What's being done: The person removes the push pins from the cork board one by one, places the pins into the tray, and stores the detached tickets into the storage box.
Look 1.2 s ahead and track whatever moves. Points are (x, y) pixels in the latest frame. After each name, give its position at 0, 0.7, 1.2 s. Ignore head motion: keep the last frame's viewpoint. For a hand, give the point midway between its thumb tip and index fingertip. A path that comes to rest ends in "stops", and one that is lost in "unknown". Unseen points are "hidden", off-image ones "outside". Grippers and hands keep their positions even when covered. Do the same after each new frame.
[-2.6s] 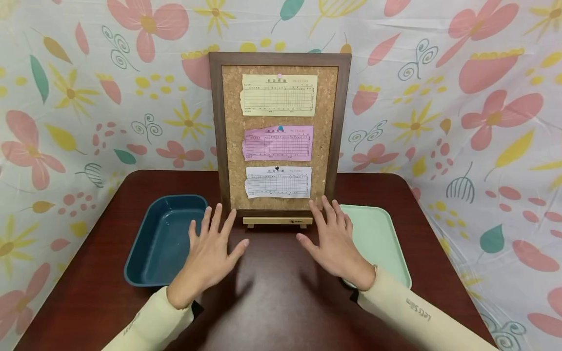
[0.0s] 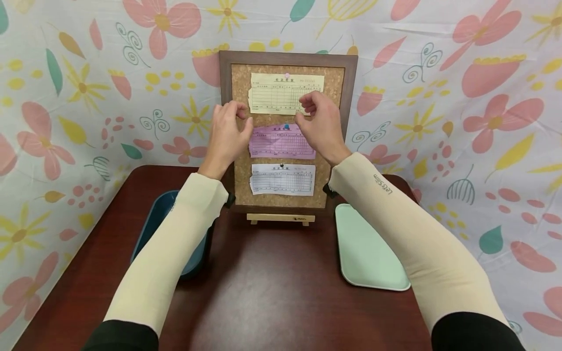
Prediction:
left hand: (258, 113) (256, 101) (257, 96)
right hand: (307, 107) (301, 87) (298, 80)

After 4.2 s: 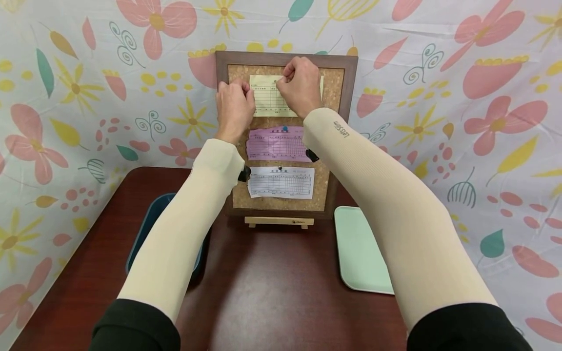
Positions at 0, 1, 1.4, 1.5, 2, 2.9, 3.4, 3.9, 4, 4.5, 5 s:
yellow paper ticket: (278, 98) (270, 95) (263, 98) (261, 98) (247, 99) (227, 108) (213, 115) (201, 121) (198, 122) (186, 138) (176, 163)
left hand: (259, 91) (244, 89) (236, 92) (234, 92) (219, 93) (198, 108) (183, 117) (171, 125) (167, 127) (154, 141) (145, 168)
right hand: (296, 77) (304, 89) (312, 99) (315, 101) (331, 117) (352, 136) (358, 146) (359, 156) (359, 158) (367, 167) (371, 181)

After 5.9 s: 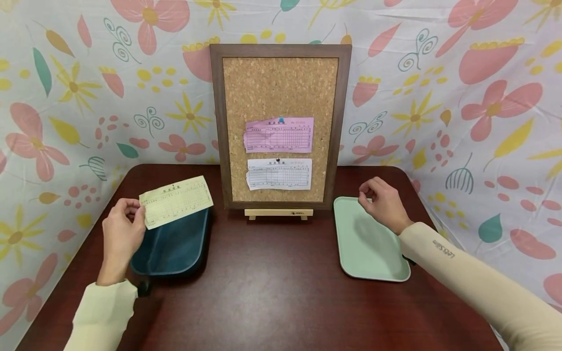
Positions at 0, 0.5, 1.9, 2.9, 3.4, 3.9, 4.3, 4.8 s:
yellow paper ticket: (176, 202) (170, 210) (181, 225) (184, 236) stops
left hand: (149, 206) (144, 214) (176, 240) (177, 234) (181, 226) (186, 215) (197, 208) (210, 195)
right hand: (372, 194) (373, 203) (365, 225) (366, 221) (363, 207) (358, 196) (352, 194) (349, 192)

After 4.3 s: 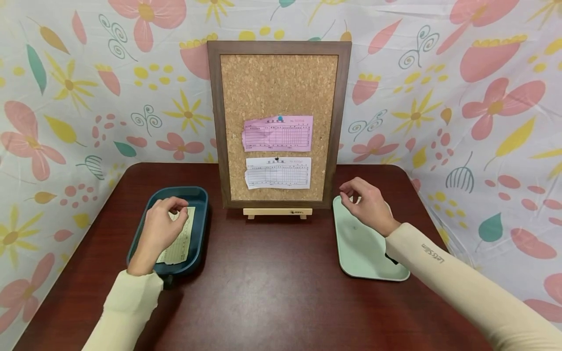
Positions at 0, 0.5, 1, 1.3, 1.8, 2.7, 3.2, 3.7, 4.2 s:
left hand: (195, 207) (208, 195) (220, 186) (228, 180) (238, 164) (246, 141) (253, 131) stops
right hand: (351, 193) (348, 191) (340, 189) (335, 182) (326, 171) (301, 144) (290, 125) (289, 120) (288, 118)

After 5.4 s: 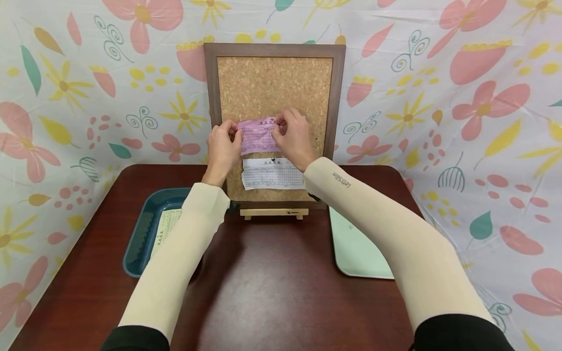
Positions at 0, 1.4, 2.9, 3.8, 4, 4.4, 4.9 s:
pink paper ticket: (269, 136) (229, 150) (175, 185) (170, 225) (177, 227) (180, 232) (180, 232)
left hand: (250, 130) (203, 147) (141, 190) (143, 228) (152, 231) (159, 231) (184, 211)
right hand: (287, 125) (334, 159) (354, 189) (350, 221) (351, 223) (351, 215) (341, 191)

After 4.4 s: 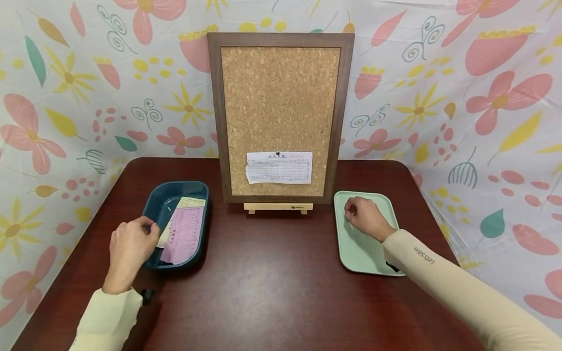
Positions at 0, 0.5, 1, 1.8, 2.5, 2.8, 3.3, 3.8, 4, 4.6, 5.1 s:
white paper ticket: (279, 168) (279, 168) (279, 168) (279, 168) (274, 168) (272, 169) (272, 168) (271, 169) (270, 168) (267, 168) (248, 169)
left hand: (163, 225) (188, 205) (219, 186) (248, 170) (259, 164) (258, 163) (258, 162) (256, 162) (256, 162) (245, 164) (225, 165)
right hand: (356, 212) (346, 187) (333, 176) (305, 163) (286, 155) (285, 155) (284, 155) (286, 156) (287, 157) (299, 163) (319, 168)

